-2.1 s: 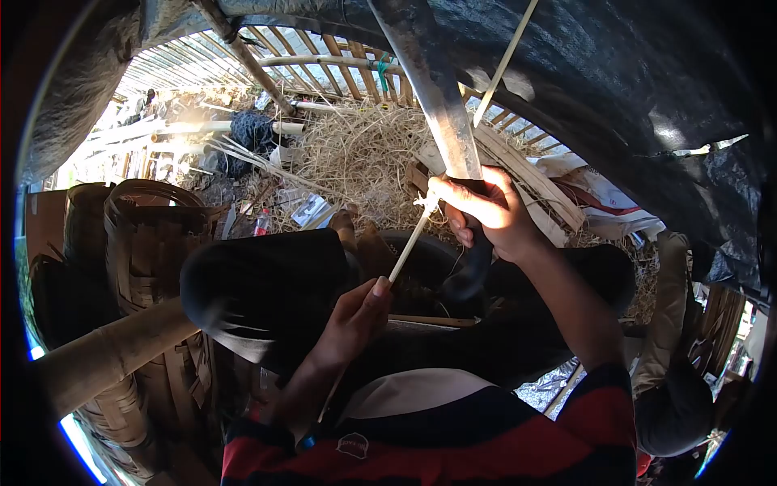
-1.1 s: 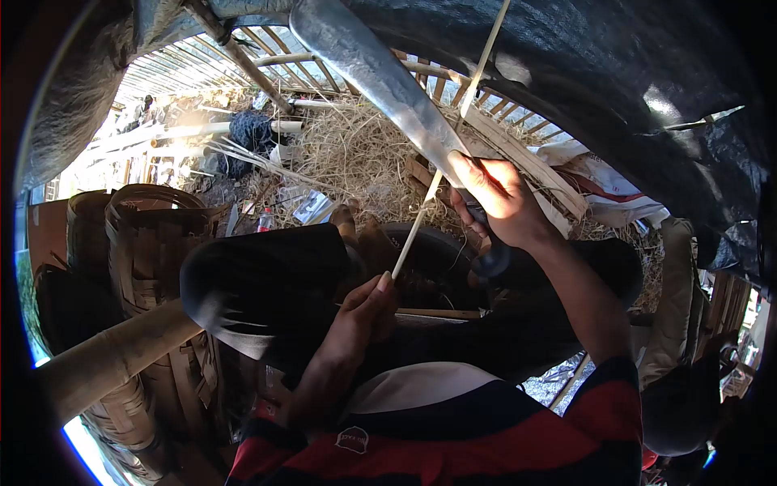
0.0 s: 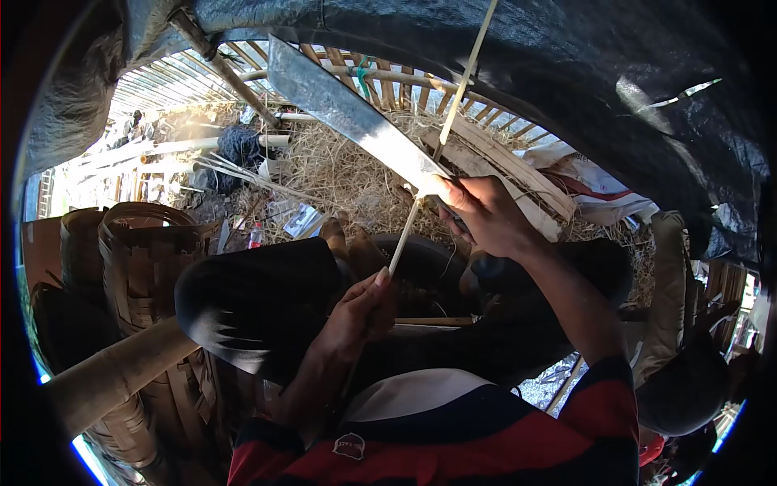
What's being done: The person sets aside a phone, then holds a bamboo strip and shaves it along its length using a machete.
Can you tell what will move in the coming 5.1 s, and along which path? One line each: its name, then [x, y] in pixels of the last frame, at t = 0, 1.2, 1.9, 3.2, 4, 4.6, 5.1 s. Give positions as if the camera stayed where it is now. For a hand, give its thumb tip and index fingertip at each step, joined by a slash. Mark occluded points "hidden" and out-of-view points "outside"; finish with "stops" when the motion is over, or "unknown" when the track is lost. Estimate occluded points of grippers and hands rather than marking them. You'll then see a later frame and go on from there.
machete with black handle: [382, 142] [380, 145] [388, 141] [388, 104] [388, 142] [480, 39] [562, 40]
long thin bamboo strip: [421, 194] [424, 197] [421, 196] [406, 189] [410, 203] [393, 164] [450, 201]
left hand: [382, 270]/[384, 293] [387, 270]/[387, 290] [381, 265]/[386, 288] [369, 288]/[376, 311] [374, 294]/[376, 314] [328, 313]/[332, 326] [342, 342]/[358, 324]
right hand: [438, 183]/[441, 208] [438, 195]/[443, 227] [448, 184]/[450, 221] [463, 159]/[456, 187] [446, 190]/[449, 223] [515, 134]/[492, 149] [517, 89]/[515, 105]

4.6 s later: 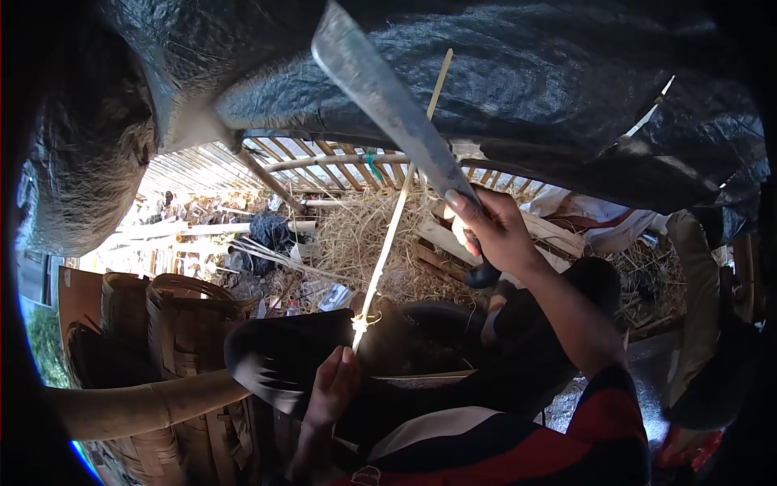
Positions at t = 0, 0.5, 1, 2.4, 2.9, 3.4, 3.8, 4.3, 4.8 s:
machete with black handle: [419, 141] [464, 126] [435, 100] [364, 181] [380, 170] [468, 100] [482, 81] [464, 96] [380, 220]
long thin bamboo strip: [388, 241] [415, 261] [386, 238] [370, 250] [382, 250] [356, 235] [60, 201] [201, 214] [370, 280]
left hand: [348, 356]/[352, 367] [356, 373]/[370, 361] [369, 287]/[380, 286] [356, 292]/[360, 281] [365, 286]/[368, 283] [345, 284]/[350, 283] [46, 172]/[59, 144] [214, 203]/[224, 199] [301, 298]/[321, 290]
right hand: [453, 204]/[447, 218] [436, 177]/[443, 186] [468, 137]/[443, 166] [406, 206]/[413, 240] [418, 201]/[416, 231] [469, 150]/[468, 163] [484, 151]/[475, 155] [470, 168]/[463, 165] [413, 276]/[414, 255]

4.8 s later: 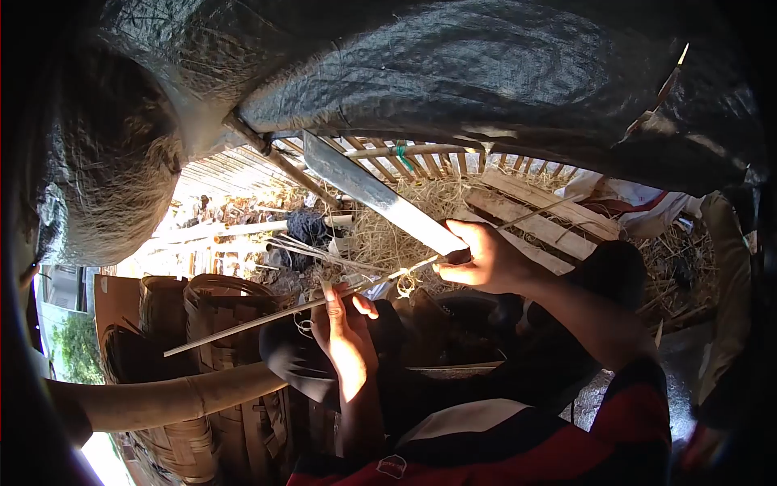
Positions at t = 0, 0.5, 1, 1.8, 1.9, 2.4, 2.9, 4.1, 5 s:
machete with black handle: [403, 214] [395, 241] [375, 276] [364, 367] [366, 363] [371, 340] [403, 230] [422, 177] [373, 348]
long thin bamboo strip: [395, 275] [402, 289] [399, 299] [379, 296] [377, 292] [387, 286] [384, 295] [393, 296] [383, 276]
left hand: [326, 294]/[347, 286] [411, 407]/[406, 396] [374, 341]/[370, 340] [372, 380]/[379, 369] [381, 377]/[384, 366] [389, 371]/[392, 373] [375, 391]/[381, 399] [372, 409]/[375, 415] [384, 347]/[397, 351]
right hand: [437, 269]/[439, 248] [437, 272]/[436, 265] [432, 300]/[426, 289] [418, 353]/[402, 328] [416, 345]/[403, 319] [420, 327]/[413, 298] [446, 231]/[445, 196] [462, 190]/[469, 173] [412, 317]/[417, 300]

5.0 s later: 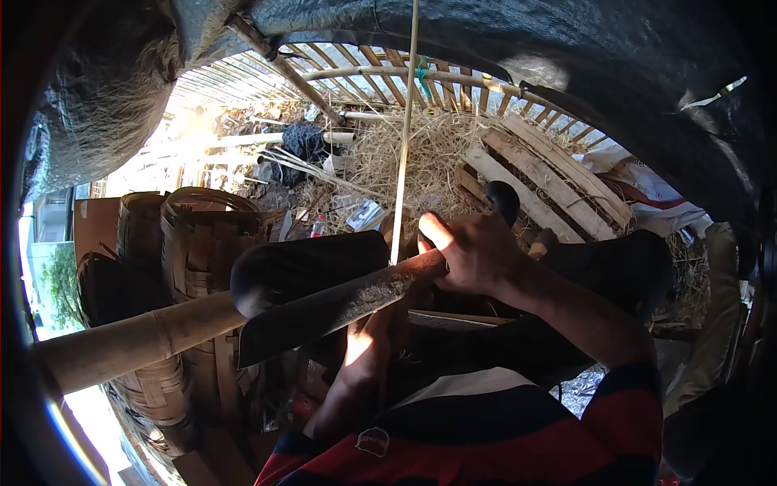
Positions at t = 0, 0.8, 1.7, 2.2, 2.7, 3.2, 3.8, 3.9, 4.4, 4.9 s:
machete with black handle: [374, 289] [393, 194] [408, 162] [453, 87] [405, 167] [405, 163] [466, 104] [438, 126] [407, 201] [477, 106]
long thin bamboo strip: [399, 200] [395, 205] [395, 195] [395, 197] [398, 199] [397, 206] [361, 207] [375, 204] [399, 210] [399, 227]
left hand: [388, 291]/[402, 296] [385, 291]/[395, 306] [388, 280]/[395, 297] [386, 281]/[395, 297] [390, 294]/[391, 308] [385, 302]/[387, 318] [357, 292]/[365, 313] [366, 299]/[369, 310] [378, 320]/[381, 338] [380, 333]/[382, 350]
right hand: [426, 257]/[436, 238] [456, 194]/[461, 168] [462, 176]/[471, 147] [489, 132]/[507, 117] [460, 165]/[468, 135] [462, 173]/[472, 141] [489, 159]/[506, 156] [472, 169]/[489, 150] [471, 180]/[473, 146] [506, 145]/[527, 117]

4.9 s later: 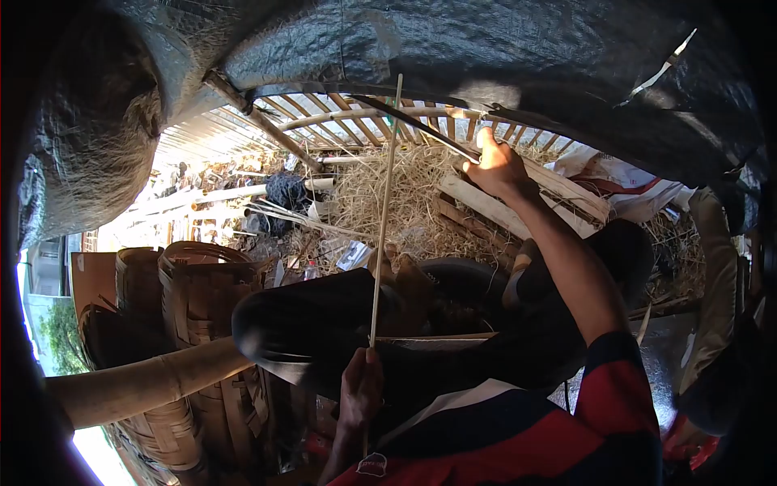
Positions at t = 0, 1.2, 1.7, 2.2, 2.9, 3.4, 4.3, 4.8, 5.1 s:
machete with black handle: [437, 135] [358, 322] [364, 314] [371, 282] [370, 250] [367, 265] [346, 280] [349, 239] [381, 175]
long thin bamboo strip: [380, 255] [365, 229] [375, 235] [370, 237] [375, 229] [383, 232] [377, 236] [383, 245] [398, 246]
left hand: [376, 353]/[380, 369] [379, 316]/[375, 295] [388, 321]/[385, 314] [378, 315]/[380, 297] [379, 327]/[376, 309] [381, 334]/[376, 318] [383, 321]/[385, 297] [387, 325]/[388, 307] [398, 336]/[408, 332]
right hand: [469, 166]/[485, 136] [418, 299]/[413, 277] [416, 297]/[413, 268] [426, 259]/[429, 238] [428, 238]/[419, 211] [423, 251]/[417, 223] [402, 275]/[408, 256] [384, 279]/[403, 282] [392, 241]/[406, 253]

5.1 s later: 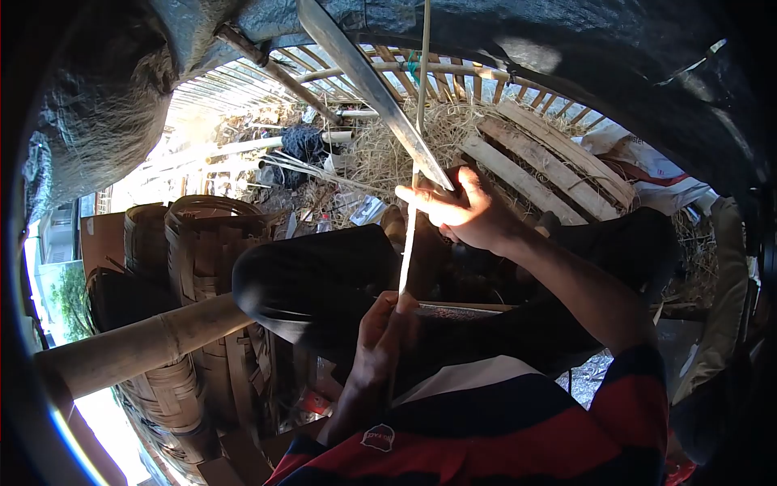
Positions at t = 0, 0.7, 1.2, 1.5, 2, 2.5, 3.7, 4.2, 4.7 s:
machete with black handle: [398, 124] [371, 283] [372, 276] [373, 260] [382, 240] [374, 237] [392, 170] [382, 188] [371, 207]
long thin bamboo strip: [413, 204] [386, 204] [383, 202] [394, 198] [384, 200] [387, 202] [382, 226] [384, 215] [377, 219]
left hand: [404, 303]/[416, 299] [391, 297]/[395, 289] [392, 292]/[398, 294] [393, 291]/[401, 277] [382, 296]/[387, 277] [383, 298]/[385, 283] [344, 368]/[343, 355] [344, 368]/[346, 358] [346, 370]/[347, 360]
right hand: [406, 197]/[421, 212] [426, 260]/[426, 243] [431, 267]/[426, 241] [432, 252]/[432, 229] [440, 222]/[436, 202] [433, 219]/[429, 199] [452, 170]/[447, 141] [443, 186]/[442, 155] [425, 205]/[425, 183]

